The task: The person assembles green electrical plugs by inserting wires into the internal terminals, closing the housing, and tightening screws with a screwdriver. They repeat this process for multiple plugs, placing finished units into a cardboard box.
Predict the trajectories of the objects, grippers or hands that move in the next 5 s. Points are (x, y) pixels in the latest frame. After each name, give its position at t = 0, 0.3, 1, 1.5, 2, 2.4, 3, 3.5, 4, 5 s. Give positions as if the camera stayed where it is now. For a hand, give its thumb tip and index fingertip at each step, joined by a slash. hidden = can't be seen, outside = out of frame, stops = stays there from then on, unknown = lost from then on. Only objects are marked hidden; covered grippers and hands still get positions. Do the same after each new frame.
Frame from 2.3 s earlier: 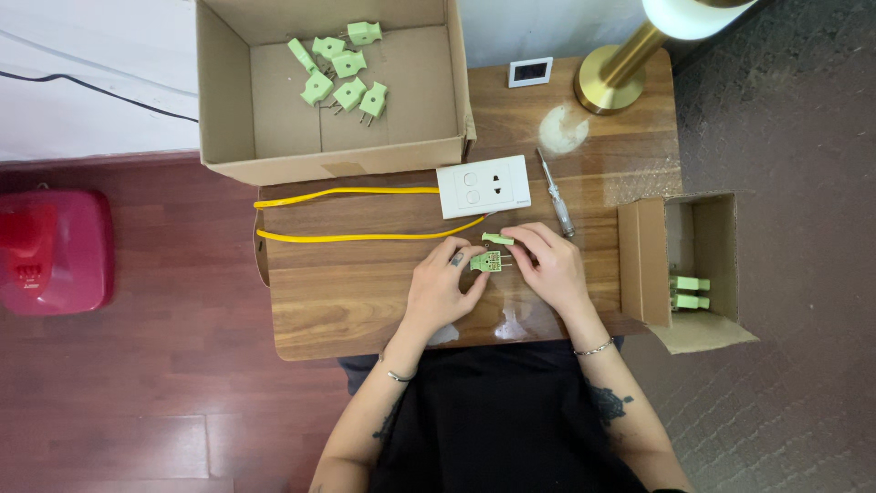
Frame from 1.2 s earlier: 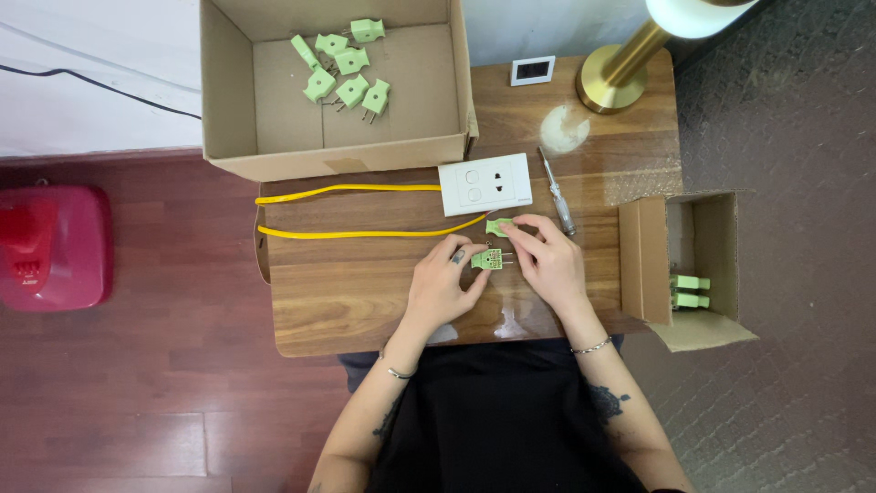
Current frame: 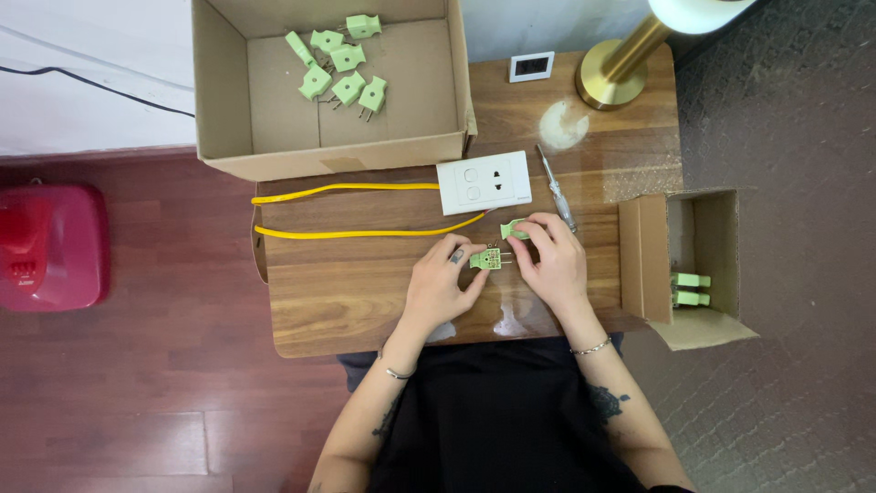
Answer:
metal plug prong: (504, 253) (504, 253) (502, 252) (504, 249) (515, 241) stops
left hand: (484, 273)/(485, 250) (485, 272)/(484, 250) (485, 271)/(484, 250) (485, 271)/(485, 251) (485, 269)/(485, 251) (486, 270)/(485, 251) (486, 270)/(485, 250) (487, 270)/(485, 251) (487, 270)/(486, 251) (464, 244)/(479, 228)
right hand: (510, 236)/(516, 231) (515, 235)/(517, 229) (507, 250)/(508, 251) (512, 249)/(511, 249) (521, 246)/(521, 247) (521, 245)/(521, 244) (506, 264)/(507, 260) (514, 253)/(517, 251) (520, 251)/(520, 249) (496, 270)/(498, 248)

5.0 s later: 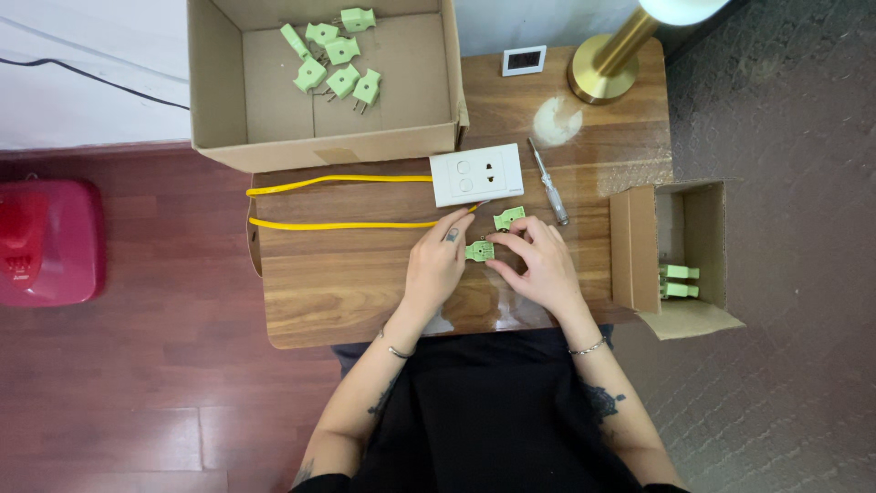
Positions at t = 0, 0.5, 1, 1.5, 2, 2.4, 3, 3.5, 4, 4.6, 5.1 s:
yellow cable: (342, 225) (343, 240) stops
left hand: (457, 235)/(471, 219) (451, 236)/(450, 233) (461, 260)/(465, 256) (457, 256)/(466, 249) (460, 251)/(464, 250) stops
right hand: (488, 261)/(490, 239) (489, 259)/(491, 239) (489, 257)/(491, 236) (490, 258)/(492, 239) (488, 256)/(492, 236) (489, 257)/(492, 236) (510, 242)/(511, 242) (509, 245)/(509, 244) (504, 251)/(501, 247) (507, 252)/(499, 254) (508, 254)/(500, 256)

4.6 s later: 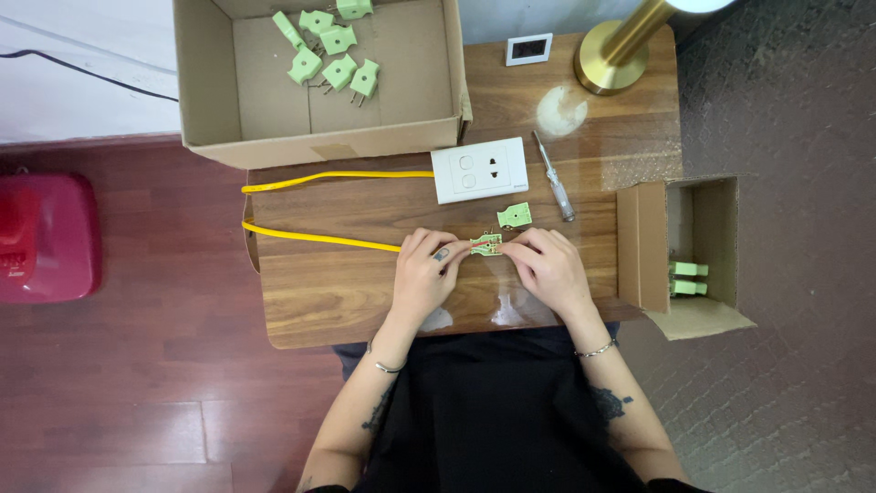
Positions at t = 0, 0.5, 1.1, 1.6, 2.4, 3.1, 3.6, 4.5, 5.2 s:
right hand: (512, 251)/(503, 253) (513, 252)/(504, 254) (522, 233)/(523, 232) (521, 233)/(521, 234) (507, 237)/(508, 239) (502, 243)/(503, 242) stops

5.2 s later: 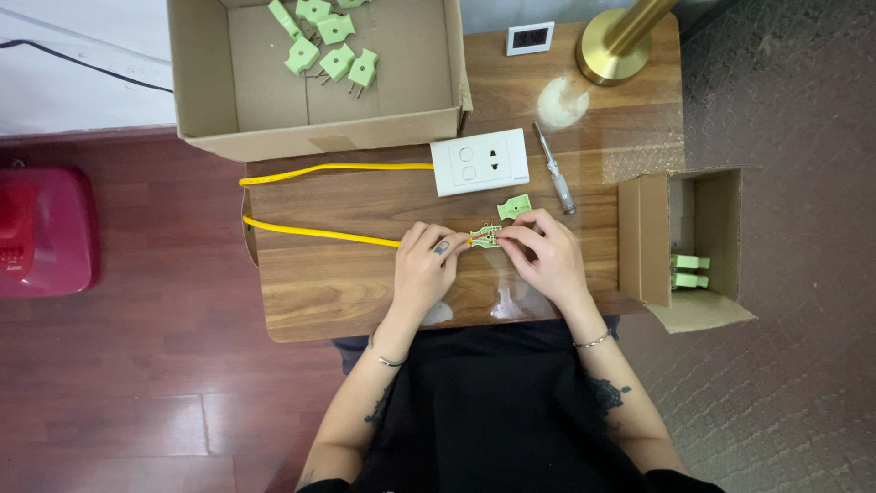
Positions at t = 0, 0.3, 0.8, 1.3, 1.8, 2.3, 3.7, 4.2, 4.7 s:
green plug cover: (513, 207) (513, 207) (513, 207) (513, 207) (513, 207) (513, 209) (521, 205) (492, 235) (488, 239)
right hand: (500, 237)/(501, 235) (500, 237)/(501, 235) (501, 237)/(502, 235) (500, 237)/(501, 233) (501, 237)/(501, 233) (526, 217)/(514, 204) (525, 220)/(532, 194) (495, 246)/(496, 223) (493, 250)/(491, 228)

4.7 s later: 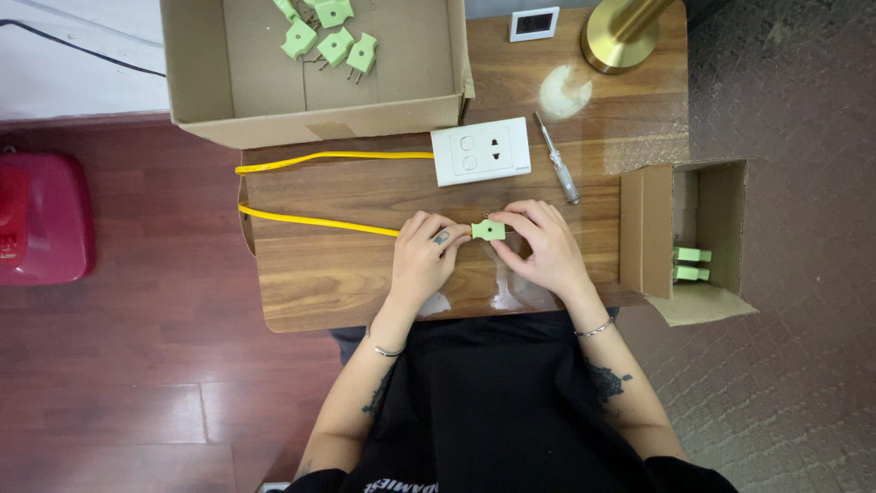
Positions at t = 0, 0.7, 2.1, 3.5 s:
left hand: (468, 235)/(469, 233) (472, 240)/(470, 229) (482, 246)/(486, 246) (468, 221)/(473, 214)
right hand: (494, 240)/(492, 219) (493, 241)/(493, 222) (496, 245)/(500, 241) (491, 243)/(492, 224)

